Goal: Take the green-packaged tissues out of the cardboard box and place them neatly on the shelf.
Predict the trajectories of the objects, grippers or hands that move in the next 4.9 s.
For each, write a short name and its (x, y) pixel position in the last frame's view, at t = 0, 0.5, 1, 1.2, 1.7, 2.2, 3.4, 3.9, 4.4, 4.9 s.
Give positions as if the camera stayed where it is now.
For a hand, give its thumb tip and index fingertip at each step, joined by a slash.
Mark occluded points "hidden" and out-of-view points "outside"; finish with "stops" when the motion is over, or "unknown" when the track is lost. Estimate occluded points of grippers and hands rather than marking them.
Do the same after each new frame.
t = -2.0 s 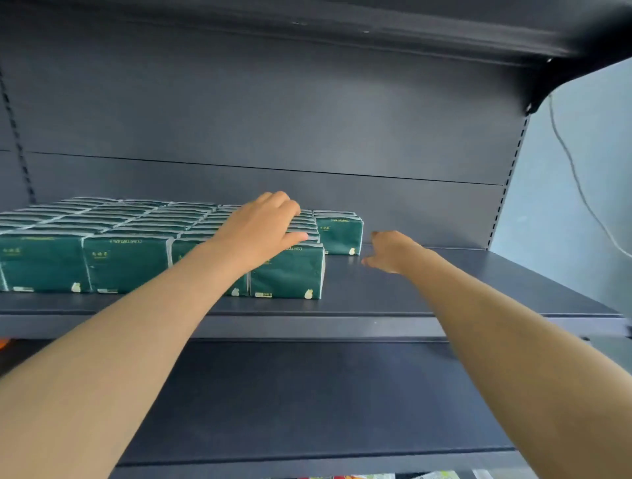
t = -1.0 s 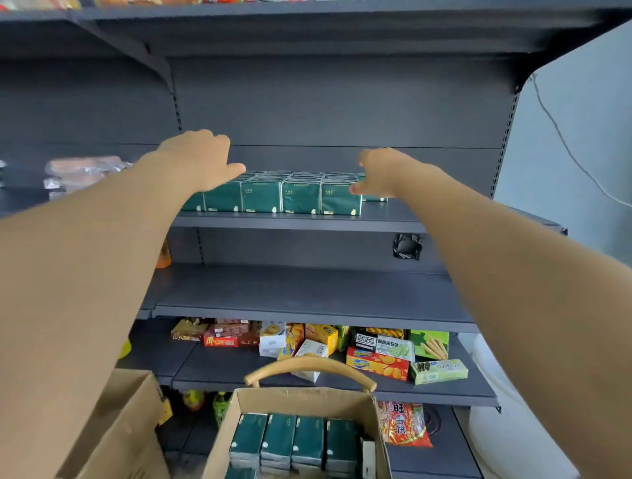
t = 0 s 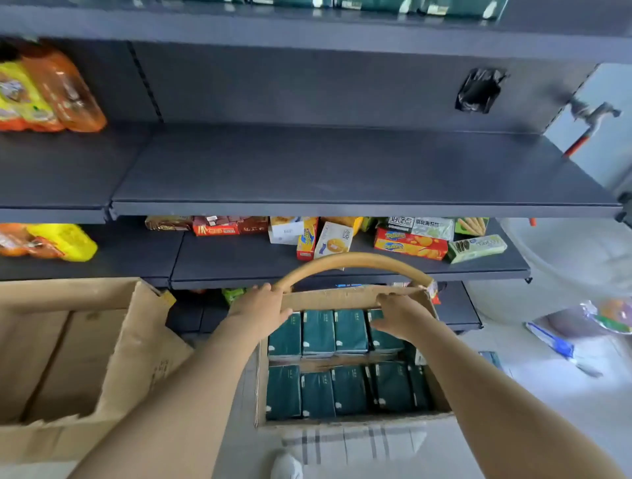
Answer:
green tissue pack: (318, 331) (318, 331) (318, 331) (321, 328) (322, 330) (323, 336) outside outside outside outside
green tissue pack: (351, 330) (351, 330) (351, 330) (351, 330) (352, 328) (368, 346) outside outside outside outside
left hand: (292, 302)/(278, 291) (306, 346)/(293, 349) (319, 346)/(318, 355) (320, 338)/(322, 349) (322, 337)/(321, 343) (317, 342)/(314, 343) outside outside outside outside
right hand: (372, 319)/(379, 304) (365, 371)/(371, 355) (355, 382)/(364, 380) (358, 373)/(365, 375) (356, 337)/(357, 349) (374, 351)/(373, 360) outside outside outside outside

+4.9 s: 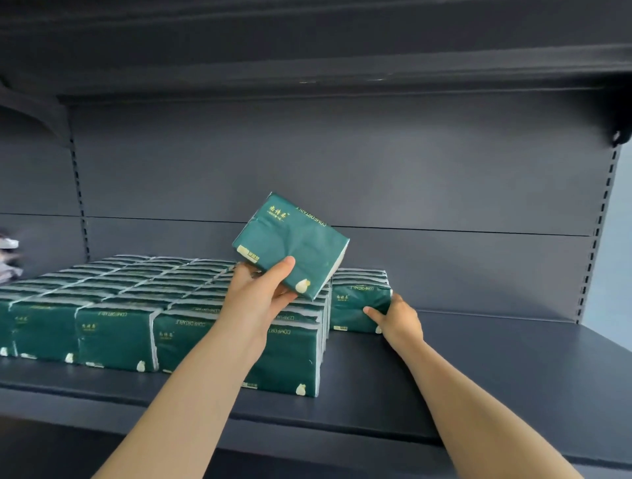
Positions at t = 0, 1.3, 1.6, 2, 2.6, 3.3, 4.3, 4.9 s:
green tissue pack: (291, 245) (375, 307) (362, 315) (362, 317) (336, 338) stops
green tissue pack: (359, 307) (332, 311) hidden hidden hidden hidden hidden hidden
left hand: (291, 258)/(283, 247) (316, 332)/(307, 290) (315, 348)/(306, 310) (316, 346)/(308, 309) (165, 231)/(147, 202) unknown
right hand: (363, 307)/(382, 307) (386, 304)/(405, 295) (367, 317)/(385, 306) (369, 329)/(391, 324) (344, 296)/(358, 268) unknown

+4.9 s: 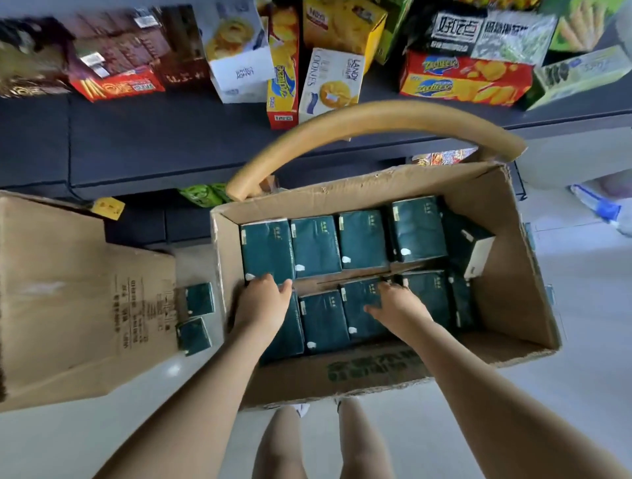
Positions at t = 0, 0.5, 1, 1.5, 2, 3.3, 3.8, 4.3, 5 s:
green tissue pack: (268, 251) (267, 250) (272, 250) (279, 252) (326, 239) hidden hidden hidden hidden
green tissue pack: (316, 245) (316, 245) (317, 244) (328, 252) (420, 241) hidden hidden hidden hidden
left hand: (288, 274)/(270, 288) (267, 265)/(268, 280) (267, 263)/(274, 274) (269, 255)/(270, 263) (323, 270)/(321, 253) unknown
right hand: (364, 304)/(379, 288) (349, 295)/(359, 293) (327, 256)/(327, 270) (337, 260)/(341, 275) (437, 238)/(447, 254) unknown

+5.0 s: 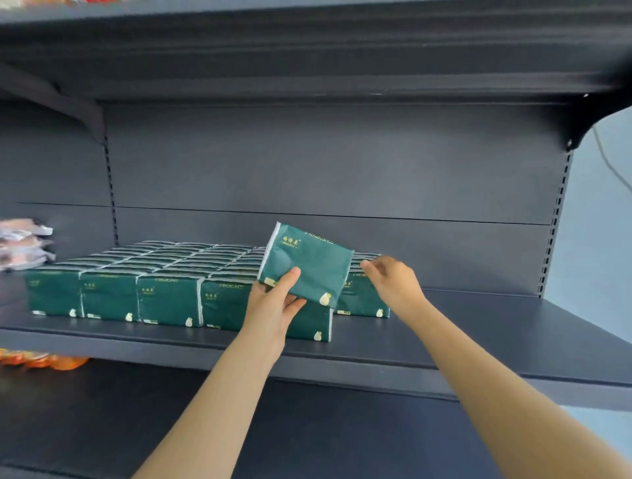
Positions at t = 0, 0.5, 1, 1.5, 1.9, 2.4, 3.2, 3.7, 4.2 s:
green tissue pack: (305, 265) (359, 297) (372, 294) (363, 299) stops
left hand: (298, 270)/(290, 264) (329, 306)/(318, 296) (331, 307)/(323, 274) (333, 306)/(326, 274) (297, 293)/(286, 266) (212, 284)/(205, 258) outside outside outside
right hand: (365, 260)/(367, 270) (368, 298)/(377, 294) (383, 293)/(397, 295) (365, 301)/(386, 296) (376, 308)/(394, 315) (338, 301)/(355, 265) outside outside outside

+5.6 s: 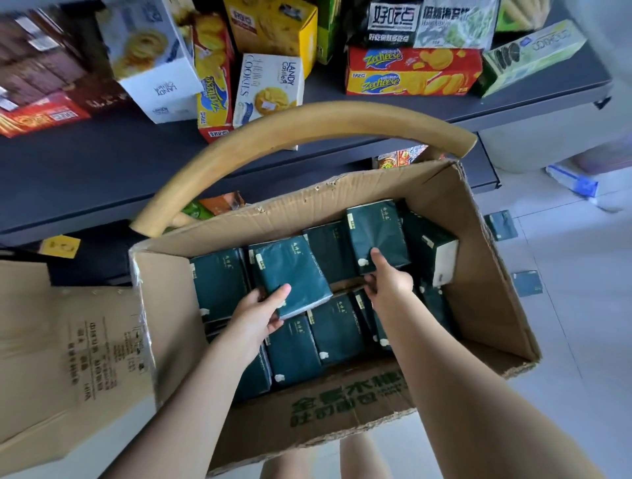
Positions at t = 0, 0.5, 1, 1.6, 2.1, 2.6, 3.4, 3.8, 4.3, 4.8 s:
green tissue pack: (377, 235) (415, 245) hidden hidden hidden hidden hidden hidden hidden hidden
left hand: (287, 286)/(284, 287) (287, 299)/(279, 290) unknown
right hand: (370, 250)/(370, 271) (416, 259)/(427, 275) unknown

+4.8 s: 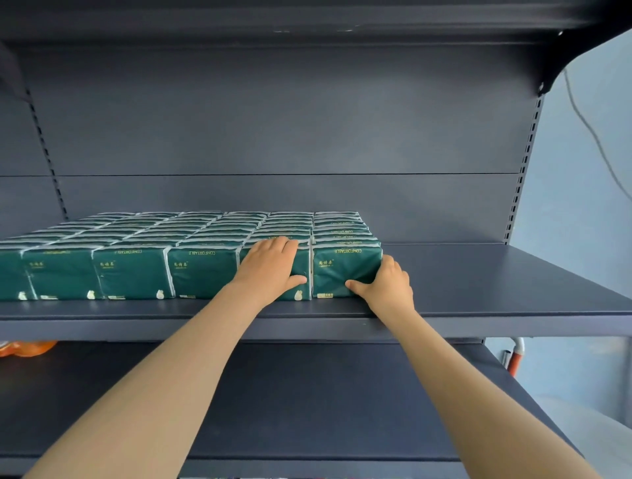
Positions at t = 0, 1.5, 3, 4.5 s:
green tissue pack: (347, 271) outside hidden hidden
left hand: (309, 274)/(298, 240) outside outside outside
right hand: (347, 281)/(374, 267) outside/(139, 473) outside outside

